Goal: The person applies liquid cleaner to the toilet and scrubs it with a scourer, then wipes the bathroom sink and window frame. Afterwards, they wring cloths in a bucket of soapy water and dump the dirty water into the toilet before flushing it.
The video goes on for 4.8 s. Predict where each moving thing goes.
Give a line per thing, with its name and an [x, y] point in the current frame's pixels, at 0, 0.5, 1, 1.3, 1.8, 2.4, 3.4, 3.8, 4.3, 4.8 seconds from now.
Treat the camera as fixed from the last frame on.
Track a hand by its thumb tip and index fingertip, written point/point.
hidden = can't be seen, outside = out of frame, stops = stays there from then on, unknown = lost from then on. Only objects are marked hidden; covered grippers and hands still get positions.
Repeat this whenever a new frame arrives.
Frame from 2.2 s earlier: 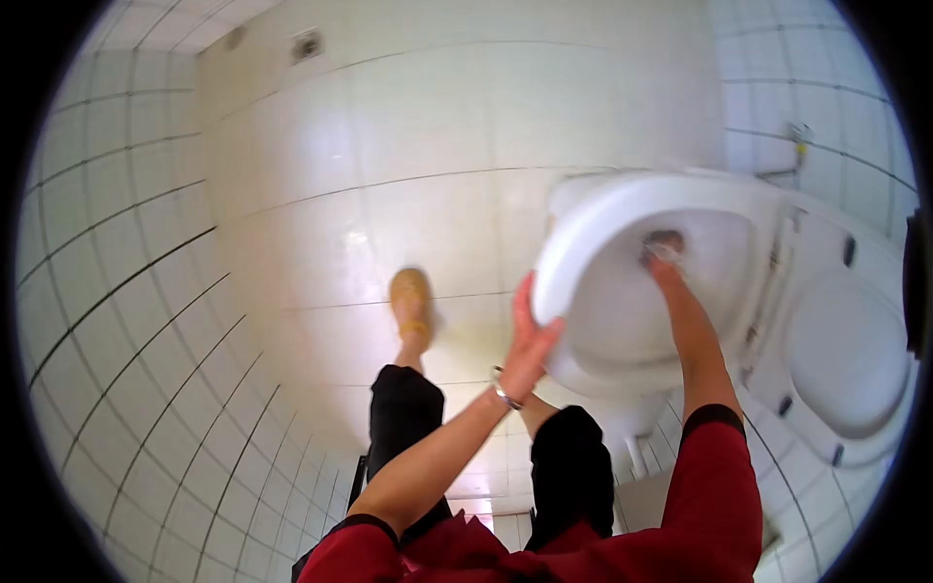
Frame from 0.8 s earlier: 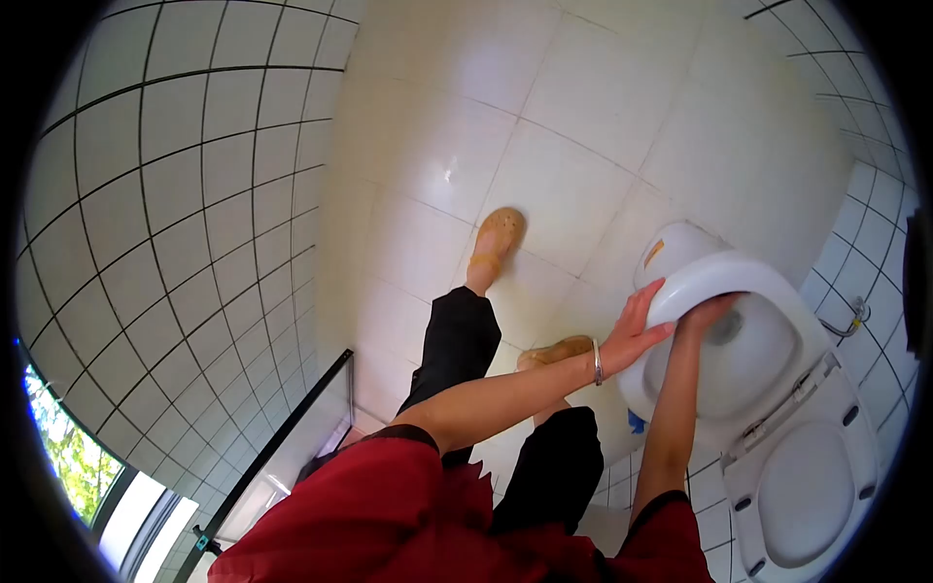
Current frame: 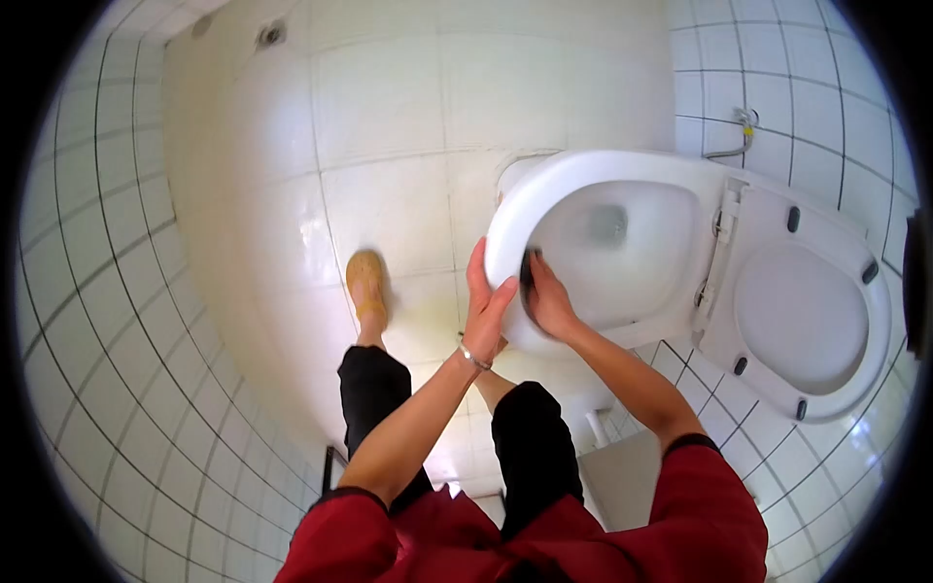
steel wool scourer: [526, 271] [624, 206] [654, 202] [569, 265] [615, 252] [586, 183] [692, 201] [760, 162] [807, 445] [890, 387]
white toilet seat: [796, 310] [796, 310] [796, 310] [796, 310] [796, 310] [796, 310] [796, 310] [796, 310] [796, 310] [844, 338]
left hand: [516, 283]/[486, 242] [557, 253]/[522, 218] stops
right hand: [534, 293]/[533, 261] [607, 220]/[608, 222] [659, 202]/[660, 201] [581, 281]/[579, 280] [622, 255]/[619, 249] [593, 186]/[597, 176] [693, 208]/[702, 200] [753, 171]/[763, 162] [798, 459]/[812, 443] [889, 394]/[896, 380]

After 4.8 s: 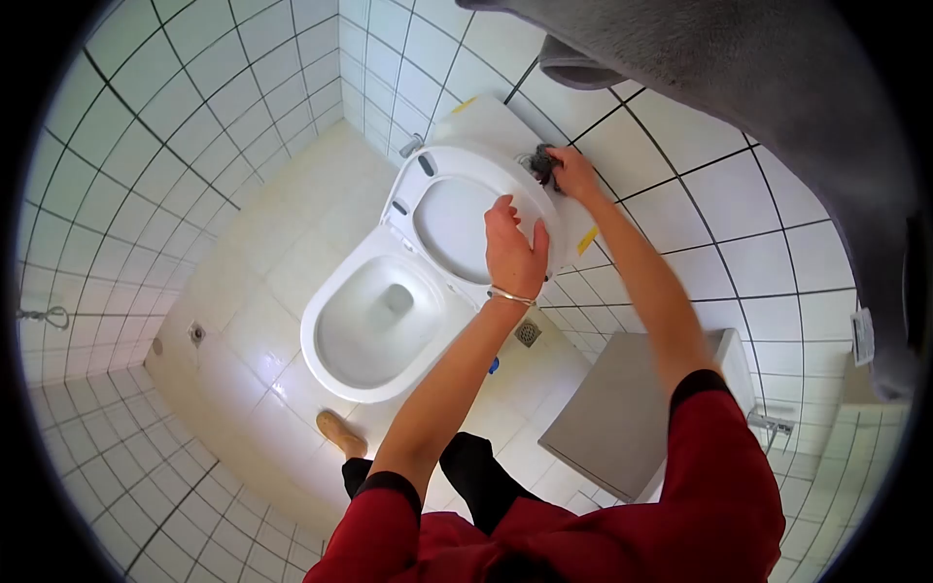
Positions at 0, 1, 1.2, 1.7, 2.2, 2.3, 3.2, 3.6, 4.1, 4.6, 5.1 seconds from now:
steel wool scourer: [544, 165] [529, 222] [581, 191] [575, 198] [468, 177] [427, 277] [737, 452] [765, 387] [736, 489] [745, 498] [732, 467]
white toilet seat: [472, 219] [455, 234] [461, 229] [429, 279] [379, 307] [373, 312] [495, 238] [524, 266] stops
left hand: [547, 225]/[521, 193] [464, 273]/[465, 252] [535, 199]/[481, 175] [457, 291]/[411, 263] [350, 359]/[348, 340] [344, 356]/[342, 340] [646, 247]/[601, 229] [690, 440]/[685, 423] [728, 478]/[719, 475] [732, 491]/[735, 471] [756, 493]/[763, 482]
right hand: [556, 165]/[548, 147] [542, 238]/[535, 214] [586, 198]/[589, 181] [581, 205]/[578, 186] [481, 194]/[476, 172] [442, 282]/[434, 267] [729, 464]/[744, 451] [762, 395]/[766, 387] [732, 497]/[738, 488] [742, 505]/[745, 498] [733, 470]/[730, 468]

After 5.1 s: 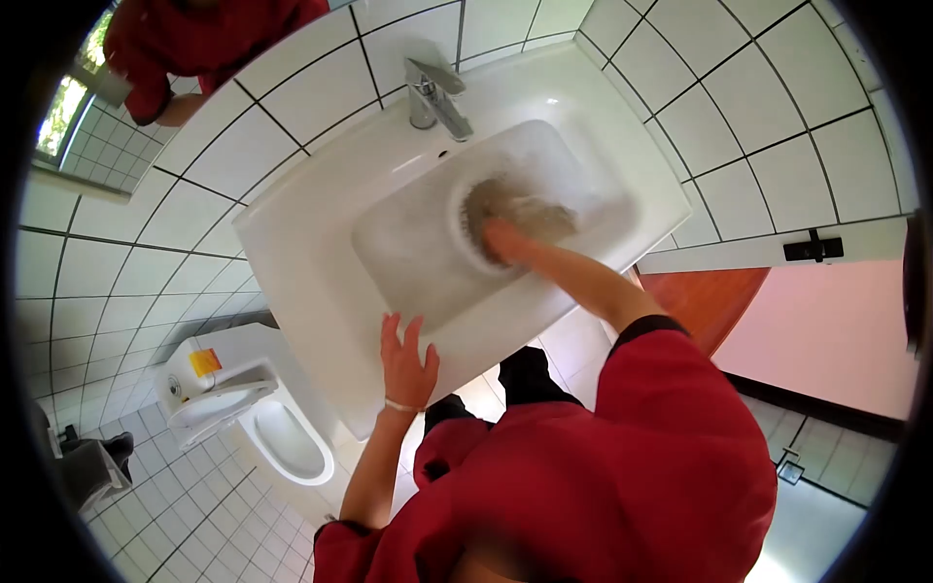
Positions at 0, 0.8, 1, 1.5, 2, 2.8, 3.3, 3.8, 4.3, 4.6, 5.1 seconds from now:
steel wool scourer: [490, 233] [559, 47] [536, 49] [589, 40] [662, 168] [292, 310] [256, 307] [393, 417] [322, 202] [488, 204] [498, 269]
left hand: [427, 350]/[414, 320] [524, 252]/[515, 229] [549, 235]/[542, 215] [569, 238]/[559, 221] [567, 299]/[555, 282] [395, 546]/[386, 530] [365, 551]/[359, 539] [371, 488]/[367, 477] [363, 460]/[357, 446] [378, 458]/[375, 445] [495, 501]/[491, 492]
right hand: [492, 236]/[493, 236] [563, 55]/[555, 44] [551, 57]/[537, 49] [596, 50]/[586, 36] [668, 183]/[659, 166] [300, 310]/[283, 295] [270, 319]/[254, 305] [407, 426]/[392, 410] [329, 211]/[325, 196] [495, 211]/[484, 198] [506, 270]/[493, 262]

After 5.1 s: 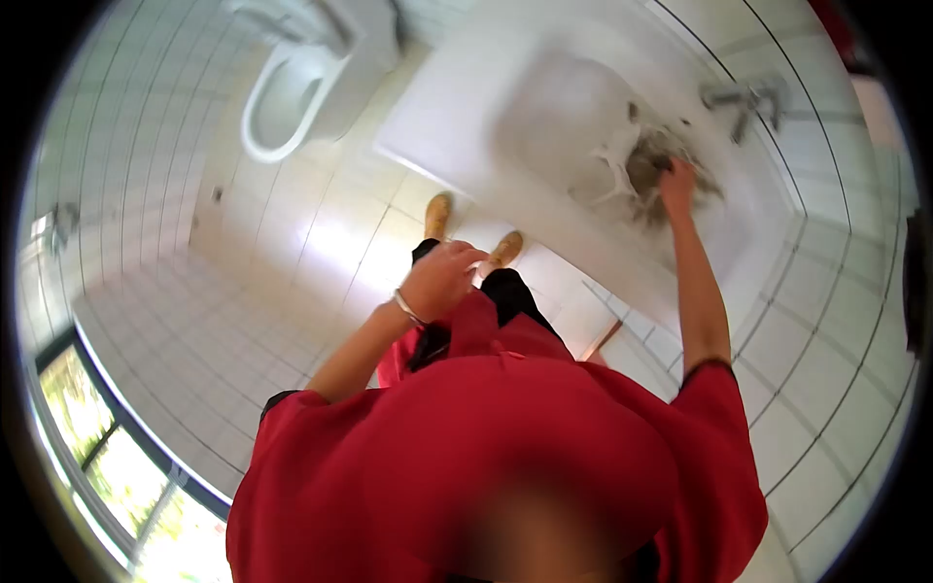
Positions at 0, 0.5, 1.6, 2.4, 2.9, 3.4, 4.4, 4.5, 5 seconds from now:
steel wool scourer: [663, 163] [483, 235] hidden [246, 533] [171, 471] [168, 469] [383, 453] [402, 437] [482, 437]
left hand: [472, 271]/[484, 258] [425, 361]/[426, 348] unknown
right hand: [668, 171]/[666, 157] [466, 260]/[479, 251] unknown

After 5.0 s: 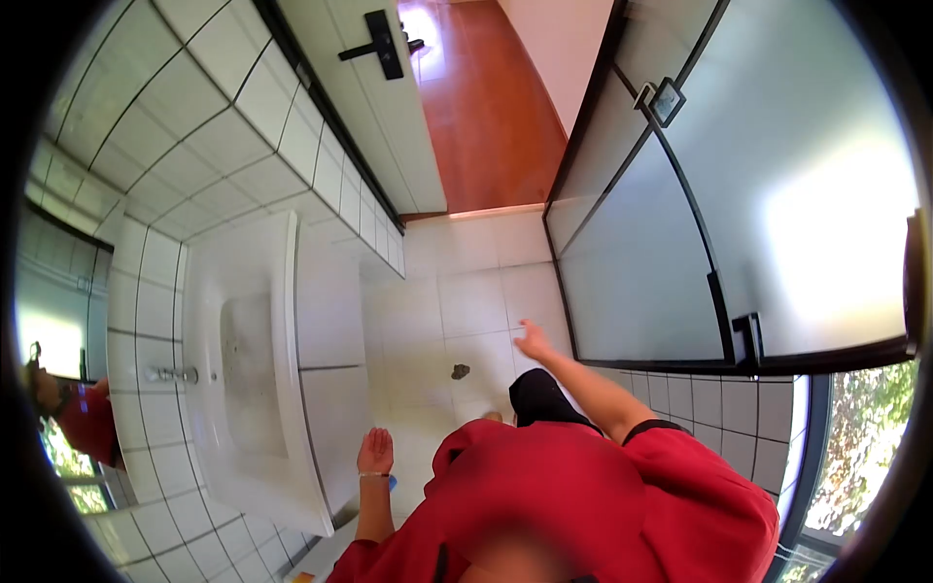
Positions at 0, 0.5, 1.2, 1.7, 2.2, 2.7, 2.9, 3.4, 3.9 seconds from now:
left hand: [361, 432]/[370, 429] [383, 205]/[395, 200] [387, 70]/[396, 68] [431, 31]/[439, 30] [361, 29]/[365, 31] [296, 44]/[299, 44] [262, 64]/[265, 62] [197, 117]/[200, 113] [151, 201]/[155, 196]
right hand: [513, 341]/[521, 322] [543, 141]/[548, 139] [506, 22]/[509, 25] outside [339, 18]/[337, 20] [236, 61]/[234, 64] [223, 79]/[221, 82] [172, 129]/[173, 130] [123, 233]/[123, 237]

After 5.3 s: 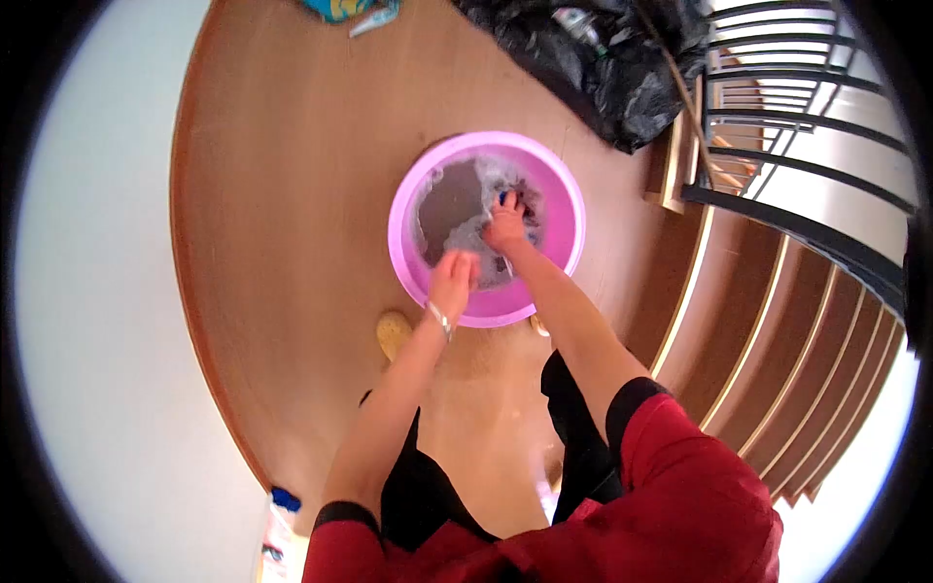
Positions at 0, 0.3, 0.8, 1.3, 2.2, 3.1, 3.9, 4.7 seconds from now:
blue cloth: [507, 201] [503, 230] [478, 239] [528, 227] [515, 253] [518, 269] [521, 274] [579, 339]
left hand: [468, 258]/[475, 264] [460, 208]/[460, 215] [448, 221]/[452, 215] [456, 255]/[441, 251] [497, 281]/[524, 264] [481, 308]/[521, 291] [554, 324]/[513, 291] [616, 441]/[586, 417]
right hand: [491, 227]/[494, 195] [486, 216]/[485, 200] [451, 229]/[463, 217] [468, 260]/[461, 229] [501, 201]/[483, 215] [553, 198]/[494, 207] [483, 309]/[475, 273] [549, 345]/[533, 355]

